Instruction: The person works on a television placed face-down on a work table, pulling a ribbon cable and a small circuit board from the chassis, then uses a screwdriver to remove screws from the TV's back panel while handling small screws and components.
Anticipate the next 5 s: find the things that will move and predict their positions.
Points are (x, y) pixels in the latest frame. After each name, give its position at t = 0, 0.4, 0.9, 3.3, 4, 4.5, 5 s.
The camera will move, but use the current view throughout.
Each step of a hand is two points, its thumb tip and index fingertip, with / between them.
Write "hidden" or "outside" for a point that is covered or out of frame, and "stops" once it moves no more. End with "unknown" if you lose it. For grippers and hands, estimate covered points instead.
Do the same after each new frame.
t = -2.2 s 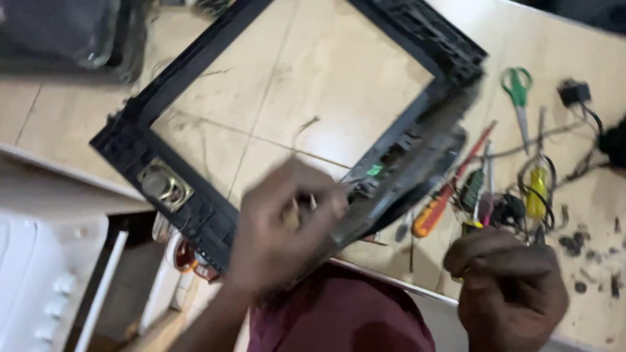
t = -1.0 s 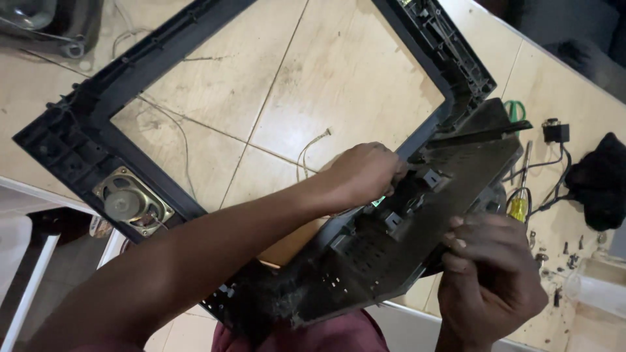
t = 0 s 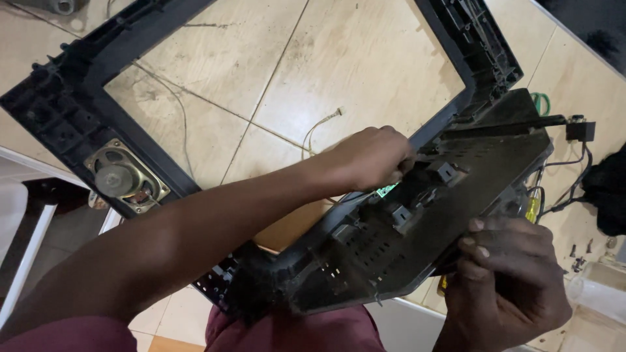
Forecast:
black TV frame with stand: (362, 205) (364, 203) (363, 203) (358, 214) (358, 214) (354, 208) (349, 197)
small green circuit board with ribbon cable: (386, 190) (387, 189) (386, 190) (387, 206) (387, 206) (376, 192) (373, 184)
left hand: (395, 178)/(401, 169) (396, 178)/(401, 169) (399, 176)/(395, 166) outside/(406, 341) (378, 233)/(366, 221) (373, 187)/(367, 183) (358, 178)/(366, 172)
right hand: (473, 245)/(478, 253) (469, 242)/(475, 250) (462, 243)/(471, 251) (400, 335)/(419, 344) (443, 281)/(476, 267) (447, 253)/(465, 247) (455, 244)/(464, 252)

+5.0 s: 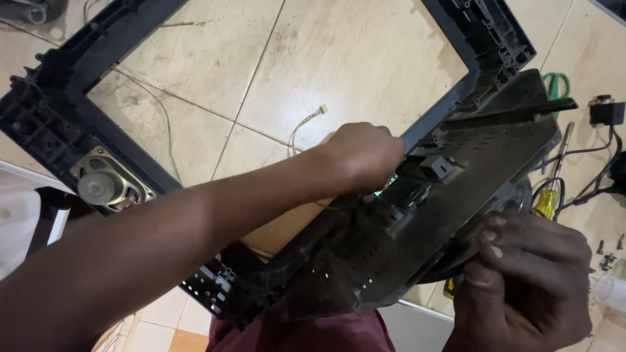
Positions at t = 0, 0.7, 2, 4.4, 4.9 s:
black TV frame with stand: (360, 200) (362, 196) (370, 196) (343, 238) (346, 232)
yellow-handled screwdriver: (527, 293) (527, 293) (527, 293) hidden (487, 206)
left hand: (369, 178)/(377, 171) (377, 172)/(378, 169) (412, 163)/(394, 151) (308, 237)/(303, 211) (356, 204)/(370, 199)
right hand: (478, 255)/(488, 264) (473, 252)/(487, 262) (557, 295)/(585, 286) unknown

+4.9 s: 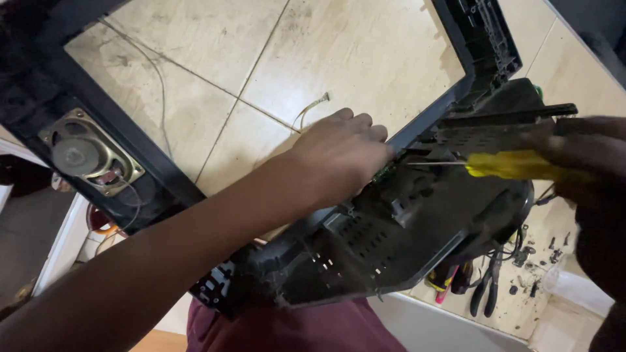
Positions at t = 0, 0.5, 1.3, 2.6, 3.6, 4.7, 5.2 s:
black TV frame with stand: (354, 193) (347, 194) (345, 187) (344, 182) (348, 185) (338, 193) (316, 179)
yellow-handled screwdriver: (499, 164) (456, 157) (452, 149) (464, 147) (454, 174) (467, 180) (473, 205)
left hand: (366, 165)/(378, 162) (395, 161)/(396, 159) (395, 149)/(389, 152) (391, 138)/(400, 136) (393, 142)/(399, 145) (460, 143)/(485, 112) (316, 206)/(321, 169)
right hand: (562, 157)/(542, 128) (488, 163)/(475, 129) (483, 154)/(475, 123) (497, 157)/(512, 113) (489, 205)/(479, 158) (493, 197)/(515, 167) (500, 220)/(506, 185)

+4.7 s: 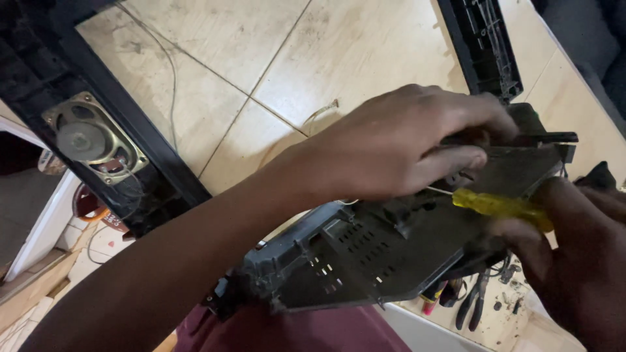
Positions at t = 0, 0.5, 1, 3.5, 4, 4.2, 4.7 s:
black TV frame with stand: (352, 200) (340, 184) (344, 182) (349, 200) (359, 202) (358, 203) (344, 194)
yellow-handled screwdriver: (474, 201) (477, 227) (481, 224) (524, 212) (505, 211) (491, 224) (467, 212)
left hand: (480, 164)/(505, 137) (335, 211)/(344, 174) (336, 233)/(346, 200) (471, 217)/(519, 200) (472, 213)/(499, 210) (465, 209)/(514, 184) (448, 134)/(478, 91)
right hand: (498, 220)/(522, 193) (502, 243)/(511, 210) (530, 234)/(535, 236) (616, 217)/(619, 202) (531, 228)/(546, 207) (511, 232)/(504, 202) (500, 244)/(480, 198)

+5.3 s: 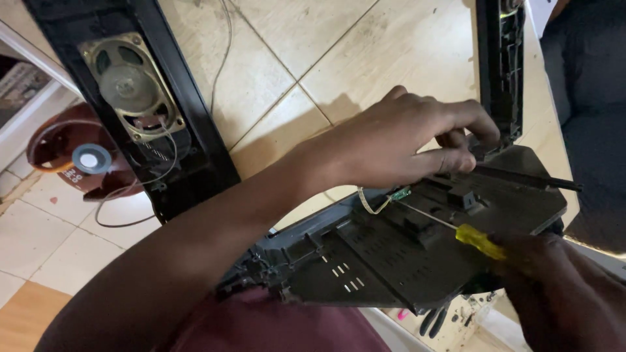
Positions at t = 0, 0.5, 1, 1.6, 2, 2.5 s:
yellow-handled screwdriver: (474, 238) (480, 235) (501, 229) (502, 231) (497, 228) (496, 223)
left hand: (470, 164)/(488, 138) (475, 162)/(493, 137) (477, 165)/(489, 141) (474, 171)/(484, 147) (476, 171)/(485, 144) (487, 262)/(524, 194)
right hand: (512, 278)/(506, 246) (499, 254)/(513, 245) (527, 253)/(546, 241) (531, 248)/(546, 236) (534, 257)/(535, 229) (526, 229)/(538, 230)

